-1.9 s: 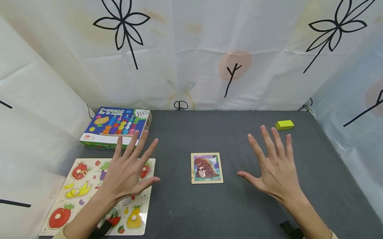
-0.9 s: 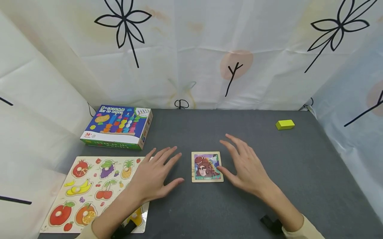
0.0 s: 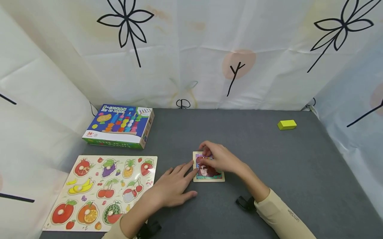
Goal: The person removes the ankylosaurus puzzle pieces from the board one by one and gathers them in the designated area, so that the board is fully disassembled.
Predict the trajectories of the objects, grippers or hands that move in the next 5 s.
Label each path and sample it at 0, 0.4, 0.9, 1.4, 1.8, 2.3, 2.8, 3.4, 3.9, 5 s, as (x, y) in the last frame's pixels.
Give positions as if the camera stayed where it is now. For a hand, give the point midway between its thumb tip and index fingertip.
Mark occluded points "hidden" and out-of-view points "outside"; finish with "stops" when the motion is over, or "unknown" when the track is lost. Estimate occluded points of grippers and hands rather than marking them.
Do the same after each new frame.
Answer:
purple corner puzzle piece with red patch: (199, 158) (199, 158) (200, 156) (200, 156) (201, 156) (200, 157) (201, 157) (199, 157) (206, 155) (233, 149)
right hand: (199, 157) (198, 158) (198, 159) (198, 159) (199, 159) (199, 159) (198, 159) (197, 159) (206, 156) (234, 149)

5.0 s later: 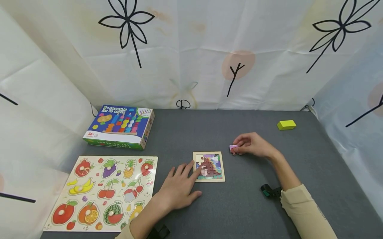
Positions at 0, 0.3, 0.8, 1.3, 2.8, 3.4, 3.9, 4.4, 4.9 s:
right hand: (234, 149) (234, 149) (234, 148) (235, 148) (210, 157) (203, 160) (203, 160) (203, 157) (212, 154)

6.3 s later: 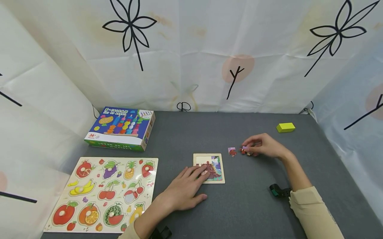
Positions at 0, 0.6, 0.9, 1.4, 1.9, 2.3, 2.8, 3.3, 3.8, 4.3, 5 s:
right hand: (245, 149) (245, 150) (245, 149) (244, 149) (239, 151) (230, 154) (221, 158) (213, 162) (213, 164) (214, 164) (215, 160)

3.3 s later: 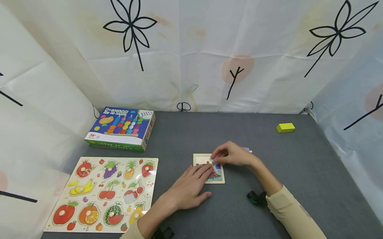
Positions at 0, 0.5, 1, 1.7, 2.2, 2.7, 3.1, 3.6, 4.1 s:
purple, white and green corner puzzle piece: (215, 161) (215, 161) (215, 161) (216, 160) (225, 159) (243, 156) (253, 153) (258, 152) (259, 152)
right hand: (213, 162) (213, 164) (214, 164) (215, 160) (225, 159) (243, 155) (253, 152) (259, 150) (260, 151)

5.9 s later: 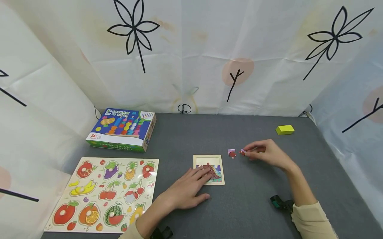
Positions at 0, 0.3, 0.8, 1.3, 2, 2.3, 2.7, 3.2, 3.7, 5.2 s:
blue and brown edge puzzle piece: hidden hidden (200, 169) (200, 169) (200, 168) (200, 168) (200, 168) (201, 167) (215, 166) (234, 166)
left hand: (211, 185) (211, 188) (210, 194) stops
right hand: (245, 155) (238, 156) (220, 161) (202, 165) (198, 167) (198, 168) (198, 168) (200, 168) (216, 165) (235, 165)

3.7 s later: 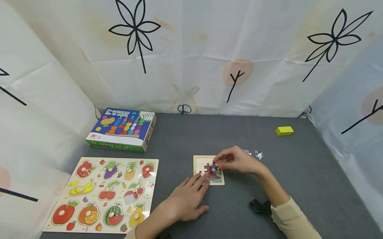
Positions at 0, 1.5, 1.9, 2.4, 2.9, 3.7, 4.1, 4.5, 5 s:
blue and brown edge puzzle piece: (215, 167) (234, 167) (234, 167) (234, 167) hidden hidden hidden hidden hidden
right hand: (216, 166) (235, 165) (235, 164) (233, 165) (224, 167) (208, 169) stops

